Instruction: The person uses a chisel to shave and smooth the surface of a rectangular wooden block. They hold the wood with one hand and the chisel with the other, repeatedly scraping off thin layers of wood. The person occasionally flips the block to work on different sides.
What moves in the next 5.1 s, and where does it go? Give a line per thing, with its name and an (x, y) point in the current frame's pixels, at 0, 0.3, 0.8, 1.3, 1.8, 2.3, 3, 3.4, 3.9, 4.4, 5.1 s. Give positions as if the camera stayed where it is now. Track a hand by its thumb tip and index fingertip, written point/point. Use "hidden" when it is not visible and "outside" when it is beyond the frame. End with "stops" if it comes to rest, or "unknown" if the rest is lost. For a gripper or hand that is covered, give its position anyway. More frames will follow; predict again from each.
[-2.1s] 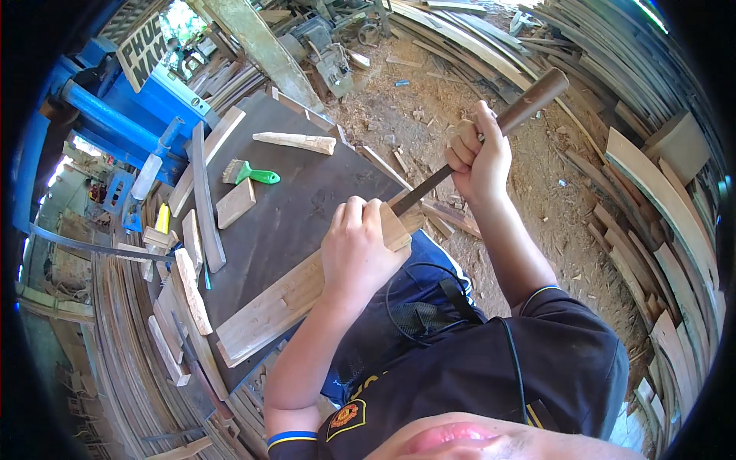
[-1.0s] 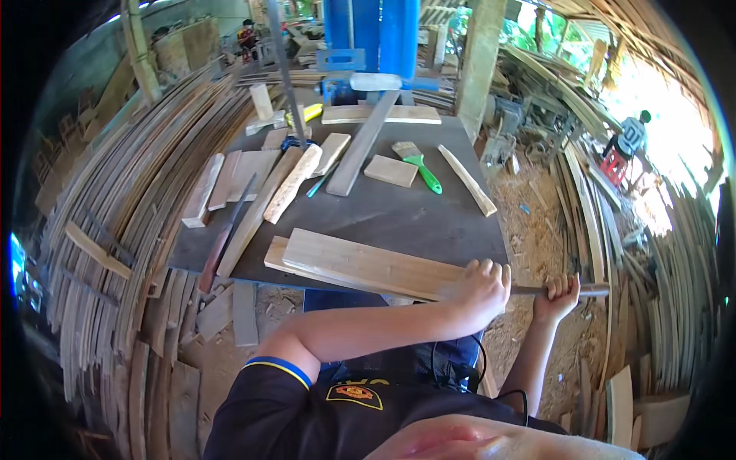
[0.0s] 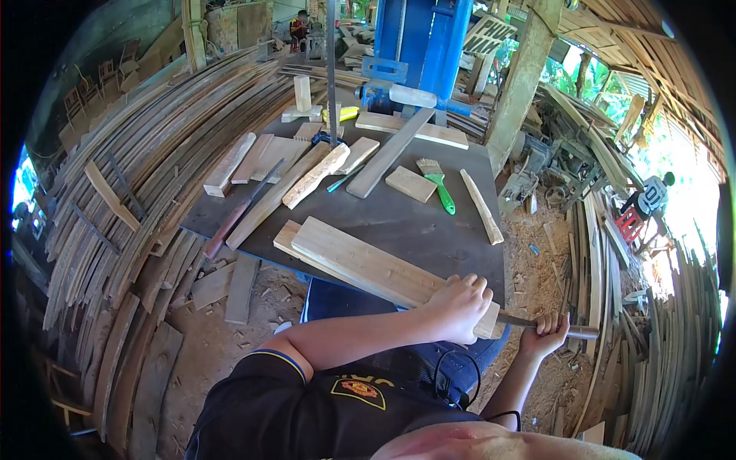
long chisel with wooden handle: (545, 327) (545, 327) (540, 327) (545, 328) (547, 325) (548, 328) (553, 335) (554, 344) (553, 344) (548, 337) (544, 353)
thick curved wooden block: (373, 286) (373, 287) (379, 292) (375, 291) (376, 286) (378, 287) (384, 294) (383, 292) (382, 288) (384, 285) (391, 289)
left hand: (468, 332)/(475, 300) (468, 333)/(475, 299) (464, 333)/(473, 300) (472, 337)/(477, 303) (477, 332)/(486, 302) (476, 335)/(486, 303) (464, 333)/(476, 301) (466, 325)/(476, 292) (466, 317)/(475, 283) stops
right hand: (568, 314)/(558, 329) (568, 314)/(558, 329) (563, 314)/(553, 328) (563, 313)/(549, 330) (556, 305)/(546, 325) (557, 304)/(547, 326) (557, 316)/(535, 336) (555, 320)/(532, 343) (559, 320)/(537, 337) (553, 317)/(530, 333) (556, 328)/(533, 344)

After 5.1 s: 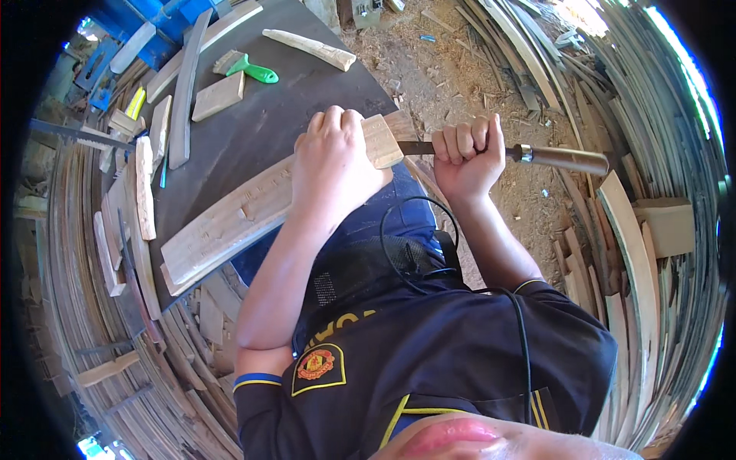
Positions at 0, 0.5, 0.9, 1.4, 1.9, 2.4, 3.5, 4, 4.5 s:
long chisel with wooden handle: (504, 152) (507, 158) (501, 154) (505, 145) (507, 134) (493, 112) (484, 110) (494, 106) (495, 105)
left hand: (373, 164)/(354, 129) (380, 162)/(366, 118) (388, 165)/(373, 124) (396, 162)/(378, 123) (393, 159)/(380, 128) (395, 157)/(379, 127) (392, 161)/(374, 121) (420, 156)/(405, 126) (417, 158)/(410, 133)
right hand: (499, 114)/(482, 149) (501, 119)/(484, 154) (501, 119)/(484, 152) (501, 109)/(490, 142) (498, 100)/(488, 130) (487, 87)/(483, 119) (470, 83)/(472, 114) (530, 102)/(501, 98) (505, 77)/(517, 79)

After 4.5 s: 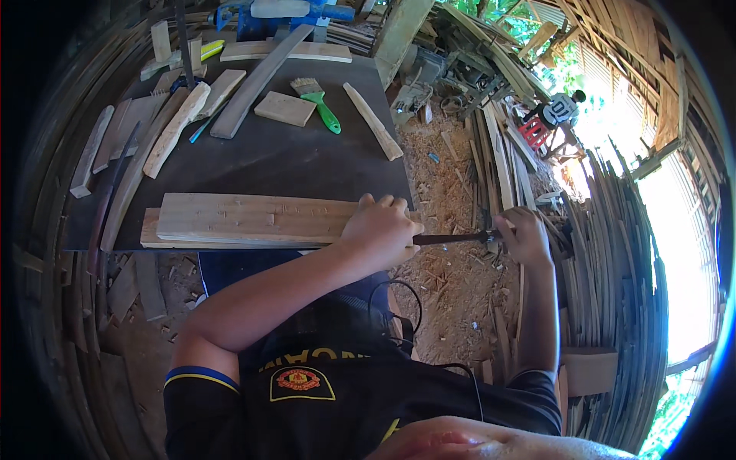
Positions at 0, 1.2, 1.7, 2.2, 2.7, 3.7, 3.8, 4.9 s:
long chisel with wooden handle: (478, 237) (461, 241) (475, 241) (493, 246) (479, 254) (477, 261) (479, 266) (460, 272)
thin pale wooden plank with nails: (285, 220) (268, 204) (289, 200) (305, 194) (291, 200) (300, 194) (306, 189) (300, 187)
thick curved wooden block: (276, 243) (262, 227) (283, 226) (297, 218) (288, 223) (295, 217) (300, 213) (288, 219)
left hand: (410, 252)/(412, 232) (414, 246)/(415, 195) (176, 196)/(166, 188) (208, 212)/(183, 156) (205, 212)/(177, 155) (216, 218)/(180, 160) (220, 217)/(182, 162) (187, 192)/(168, 186)
right hand: (496, 219)/(503, 224) (480, 222)/(490, 243) (491, 223)/(497, 240) (503, 228)/(510, 246) (497, 239)/(503, 258) (498, 251)/(502, 270) (497, 256)/(501, 274) (461, 275)/(472, 284)

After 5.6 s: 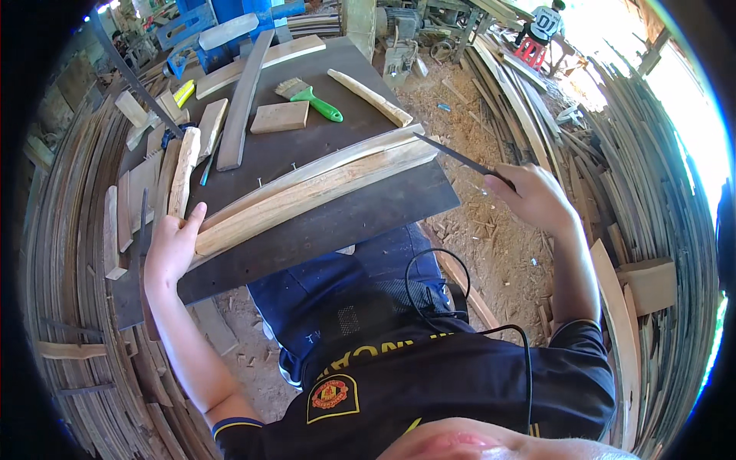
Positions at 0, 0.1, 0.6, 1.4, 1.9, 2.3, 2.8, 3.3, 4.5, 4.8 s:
long chisel with wooden handle: (483, 170) (490, 170) (505, 133) (432, 68) (401, 55) (415, 77) (429, 80) hidden (425, 104) (467, 133)
thin pale wooden plank with nails: (305, 172) (302, 174) (299, 171) (334, 152) (334, 152) (334, 152) (334, 152) (334, 152) (272, 184) (296, 174)
thick curved wooden block: (316, 192) (313, 194) (312, 191) (331, 179) (331, 179) (331, 179) (331, 179) (331, 179) (296, 154) (300, 152)
left hand: (202, 205)/(187, 248) (202, 206)/(188, 248) (202, 204)/(190, 244) (207, 184)/(189, 188) outside outside/(470, 6) outside/(489, 19) (518, 10)/(493, 15) (309, 167)/(312, 94) (305, 183)/(302, 120)
right hand: (487, 182)/(505, 189) (487, 179)/(504, 183) (490, 143)/(481, 129) (424, 102)/(424, 84) (380, 107)/(390, 98) (474, 84)/(472, 73) (442, 55)/(428, 31) outside (470, 34)/(454, 57) (530, 114)/(516, 129)

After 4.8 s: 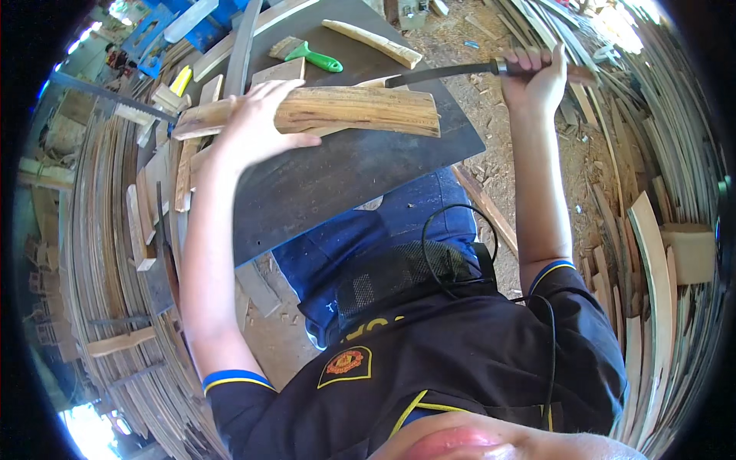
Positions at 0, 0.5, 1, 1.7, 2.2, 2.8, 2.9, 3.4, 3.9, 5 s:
long chisel with wooden handle: (489, 68) (516, 113) (501, 63) (434, 26) (513, 79) (544, 92) (536, 91) (518, 136) (498, 136) (514, 176)
thin pale wooden plank with nails: (311, 132) (249, 147) (290, 78) (285, 85) (255, 133) (244, 153) (240, 161) (237, 168) (271, 153) (315, 149)
thick curved wooden block: (308, 110) (306, 104) (303, 49) (286, 53) (341, 66) (334, 82) (331, 90) (306, 125) (301, 128) (334, 123)
left hand: (313, 143)/(300, 79) (396, 126)/(391, 86) (356, 66)/(356, 8) (342, 72)/(343, 8) (379, 116)/(375, 50) (384, 135)/(378, 57) (389, 136)/(381, 57) (406, 170)/(409, 106) (398, 175)/(391, 117) (244, 122)/(240, 135)
right hand: (559, 45)/(546, 62) (568, 109)/(556, 118) (584, 80)/(573, 93) (604, 69)/(596, 89) (616, 86)/(605, 107) (628, 101)/(617, 122) (622, 100)/(612, 122) (578, 130)/(569, 150) (553, 124)/(548, 146) (542, 178)/(534, 176)

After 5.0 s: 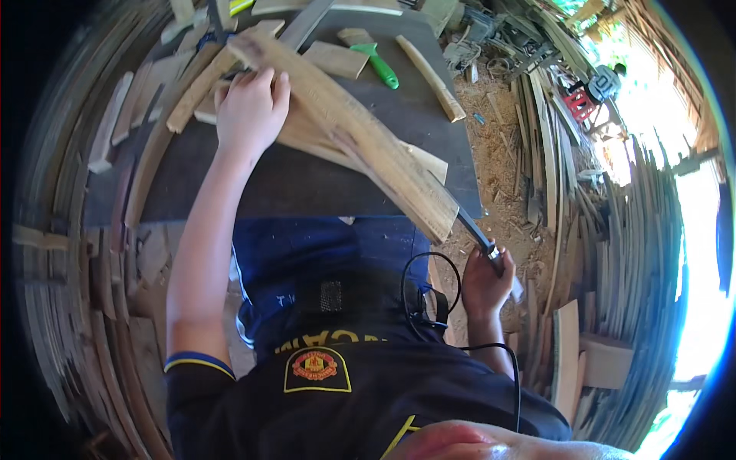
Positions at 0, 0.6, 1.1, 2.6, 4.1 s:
long chisel with wooden handle: (485, 244) (485, 264) (479, 255) (568, 231) (429, 73)
thin pale wooden plank with nails: (316, 140) (313, 134) (319, 134) (377, 101) (344, 137)
thick curved wooden block: (351, 127) (351, 120) (355, 123) (422, 104) (354, 109)
left hand: (282, 77)/(267, 87) (288, 70)/(269, 88) (301, 142)/(279, 87) (233, 55)/(265, 40) (339, 115)/(327, 90)
right hand: (508, 253)/(503, 249) (502, 274)/(496, 268) (498, 257)/(493, 253) (659, 317)/(623, 295) outside

